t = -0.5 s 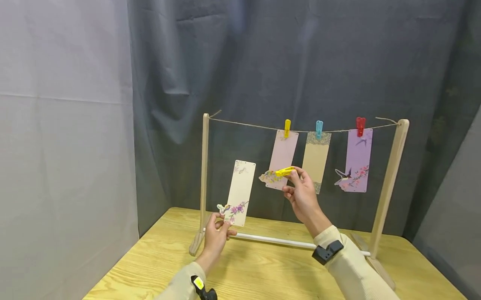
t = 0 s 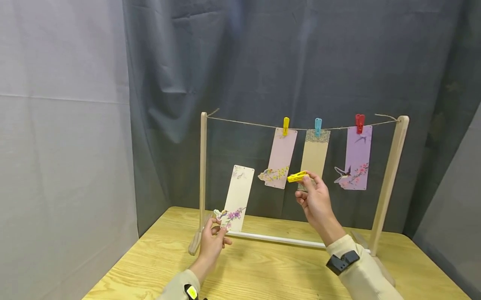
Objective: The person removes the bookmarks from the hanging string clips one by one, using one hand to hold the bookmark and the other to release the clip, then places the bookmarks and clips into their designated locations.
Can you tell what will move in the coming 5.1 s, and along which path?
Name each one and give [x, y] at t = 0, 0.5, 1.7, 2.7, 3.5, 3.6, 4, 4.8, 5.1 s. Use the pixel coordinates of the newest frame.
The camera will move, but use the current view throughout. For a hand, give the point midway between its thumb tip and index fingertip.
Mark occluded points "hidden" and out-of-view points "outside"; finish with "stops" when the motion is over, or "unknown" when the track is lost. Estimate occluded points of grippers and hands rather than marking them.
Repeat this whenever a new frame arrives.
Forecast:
cream bookmark with purple flowers: [238, 198] [237, 207] [225, 219] [215, 228] [214, 243] [213, 244] [211, 246] [210, 258] [212, 259]
yellow plastic clothespin: [298, 177] [309, 184] [332, 212] [348, 238] [348, 246] [350, 247] [350, 249] stops
left hand: [232, 223] [231, 231] [218, 243] [205, 254] [205, 264] [205, 265] [202, 266] [201, 271] [202, 274]
right hand: [310, 173] [321, 179] [342, 207] [357, 232] [358, 239] [359, 239] [359, 242] stops

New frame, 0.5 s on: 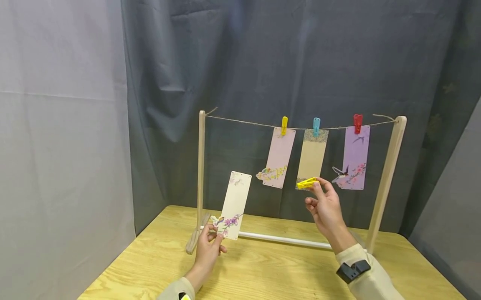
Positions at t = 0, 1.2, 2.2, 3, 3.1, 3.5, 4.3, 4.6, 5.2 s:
cream bookmark with purple flowers: [234, 206] [223, 218] [212, 227] [211, 242] [211, 242] [208, 245] [208, 257] stops
yellow plastic clothespin: [307, 183] [329, 211] [345, 238] [345, 245] [347, 247] [347, 249] stops
left hand: [228, 230] [215, 242] [203, 253] [202, 263] [202, 264] [200, 265] [198, 269] stops
right hand: [319, 179] [340, 206] [354, 232] [354, 238] [356, 239] [356, 241] [353, 242] stops

